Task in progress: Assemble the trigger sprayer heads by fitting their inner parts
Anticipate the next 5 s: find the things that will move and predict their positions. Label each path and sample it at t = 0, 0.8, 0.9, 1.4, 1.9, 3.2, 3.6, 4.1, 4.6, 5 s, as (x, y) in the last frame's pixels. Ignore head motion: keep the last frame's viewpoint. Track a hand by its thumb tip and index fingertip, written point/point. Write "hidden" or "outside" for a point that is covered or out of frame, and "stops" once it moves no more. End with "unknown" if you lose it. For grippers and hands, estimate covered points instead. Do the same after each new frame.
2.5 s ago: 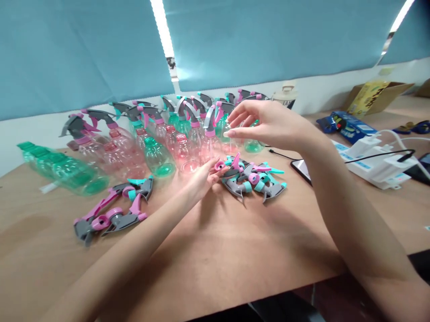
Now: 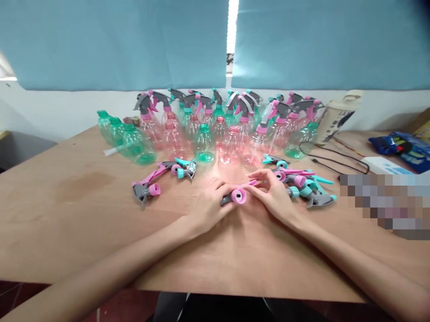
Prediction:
right hand: (244, 188)/(250, 178) (244, 206)/(237, 195) (243, 208)/(238, 195) (241, 207)/(239, 196) (243, 206)/(242, 195) (243, 205)/(246, 202) (241, 207)/(248, 199) (243, 198)/(250, 195) (245, 202)/(241, 194) (244, 201)/(244, 197)

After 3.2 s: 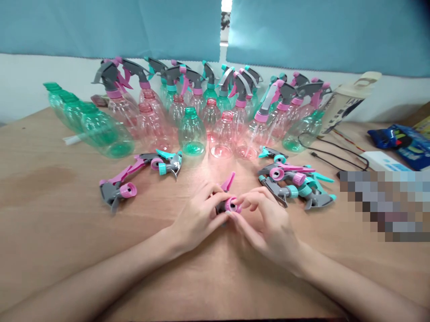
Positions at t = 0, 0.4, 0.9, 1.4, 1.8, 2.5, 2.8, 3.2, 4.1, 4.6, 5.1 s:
pink and grey sprayer head: (228, 205) (221, 201) (221, 201) (222, 197) (222, 196) (226, 201) (226, 204) (227, 205) (227, 201) (227, 200) (221, 192)
white ring gasket: hidden hidden hidden hidden hidden hidden hidden hidden (234, 202) (234, 202) (243, 190)
left hand: (231, 210)/(234, 201) (225, 203)/(222, 200) (224, 204)/(223, 201) (226, 203)/(229, 193) (225, 201)/(228, 191) (229, 208)/(233, 198) (232, 210)/(235, 201) (234, 212)/(236, 201) (233, 208)/(235, 197) (233, 205)/(234, 196) (222, 199)/(223, 190)
right hand: (236, 214)/(240, 211) (233, 216)/(243, 205) (236, 206)/(245, 200) (238, 209)/(234, 200) (237, 208)/(237, 204) (235, 206)/(240, 199) (238, 207)/(235, 203) (240, 206)/(237, 210) (235, 204)/(238, 202) (241, 203)/(250, 209) (248, 193)/(241, 187)

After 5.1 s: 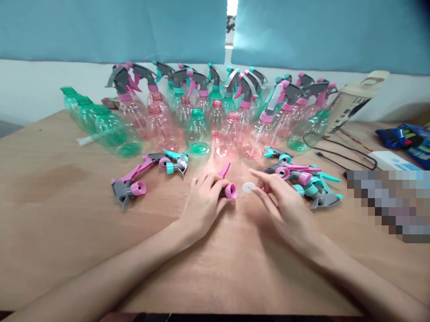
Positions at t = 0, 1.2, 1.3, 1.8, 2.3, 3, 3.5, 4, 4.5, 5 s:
pink and grey sprayer head: (226, 191) (230, 198) (229, 198) (230, 199) (233, 203) (233, 202) (233, 201) (235, 192) (283, 151) (277, 160)
white ring gasket: (249, 188) (237, 197) (236, 197) (236, 200) (239, 203) (239, 203) hidden hidden hidden hidden
left hand: (228, 197)/(229, 188) (232, 205)/(237, 196) (232, 205)/(237, 195) (235, 205)/(236, 194) (241, 210)/(239, 199) (241, 211)/(241, 198) (239, 209)/(240, 195) (240, 200)/(247, 187) (287, 159)/(290, 145) (263, 190)/(261, 177)
right hand: (254, 191)/(247, 185) (249, 205)/(236, 201) (251, 202)/(238, 198) (248, 202)/(242, 197) (244, 206)/(241, 212) (246, 201)/(240, 205) (245, 203)/(240, 203) (270, 183)/(269, 182) (322, 132)/(317, 137) (263, 164)/(264, 159)

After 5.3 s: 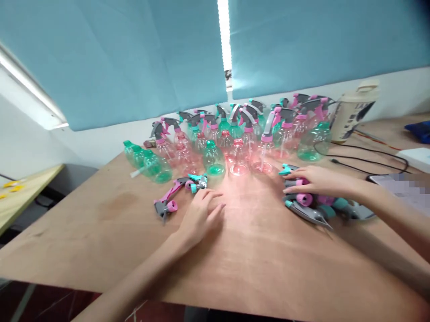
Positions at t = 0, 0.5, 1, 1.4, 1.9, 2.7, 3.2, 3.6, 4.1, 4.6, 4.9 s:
teal and grey sprayer head: (199, 183) (197, 187) (212, 203) (225, 203) (245, 198) (243, 199) (247, 203) (242, 200) (244, 201) (241, 198) (240, 197)
white ring gasket: hidden hidden hidden (230, 203) (248, 201) (250, 204) (252, 206) hidden hidden hidden hidden
left hand: (221, 204)/(222, 196) (196, 196)/(195, 184) (210, 210)/(211, 200) (229, 210)/(229, 199) (247, 205)/(251, 193) (245, 204)/(249, 192) (250, 209)/(254, 196) (247, 205)/(248, 193) (247, 208)/(250, 195) (242, 201)/(248, 193) (243, 202)/(247, 193)
right hand: (285, 189)/(282, 180) (238, 210)/(237, 200) (214, 217)/(206, 195) (225, 212)/(219, 206) (260, 219)/(253, 196) (253, 224)/(247, 199) (257, 219)/(252, 205) (251, 228)/(247, 203) (255, 222)/(246, 204) (255, 224)/(247, 202) (253, 217)/(246, 201)

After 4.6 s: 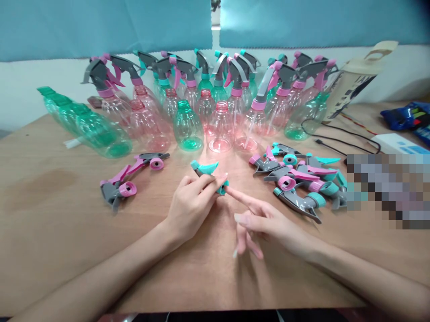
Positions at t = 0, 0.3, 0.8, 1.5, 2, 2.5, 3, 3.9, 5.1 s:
teal and grey sprayer head: (218, 183) (216, 182) (220, 185) (228, 191) (229, 190) (229, 189) (227, 188) (218, 182) (227, 193)
white ring gasket: hidden hidden (225, 189) hidden hidden hidden hidden (238, 196) (246, 187)
left hand: (219, 187)/(227, 177) (220, 188)/(225, 177) (224, 192)/(229, 179) (226, 198)/(236, 192) (232, 199)/(238, 193) (237, 203)/(242, 192) (237, 200)/(239, 190) (225, 190)/(226, 182) (227, 204)/(232, 193)
right hand: (232, 220)/(224, 187) (230, 208)/(223, 186) (231, 213)/(225, 189) (234, 202)/(234, 179) (232, 203)/(235, 177) (238, 199)/(237, 175) (235, 199)/(232, 179) (239, 194)/(247, 186) (245, 184)/(237, 192)

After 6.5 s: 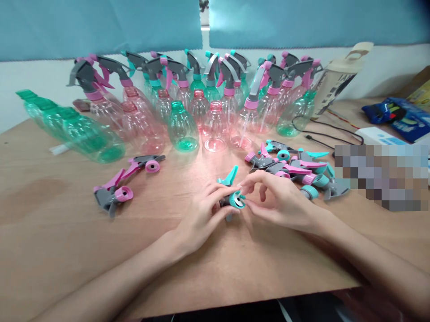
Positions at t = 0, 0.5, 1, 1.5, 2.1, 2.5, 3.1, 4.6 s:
teal and grey sprayer head: (232, 199) (232, 200) (233, 200) (232, 200) (233, 199) (235, 198) (235, 199) (285, 153)
left hand: (234, 208)/(242, 190) (236, 210)/(243, 192) (237, 209)/(245, 193) (237, 209)/(243, 194) (234, 210)/(246, 197) (238, 208)/(246, 192) (237, 209)/(245, 192) (266, 175)/(264, 174)
right hand: (251, 201)/(241, 189) (250, 205)/(241, 187) (250, 203)/(249, 194) (245, 206)/(250, 198) (246, 205)/(241, 196) (247, 198)/(249, 194) (252, 205)/(247, 199) (291, 162)/(285, 146)

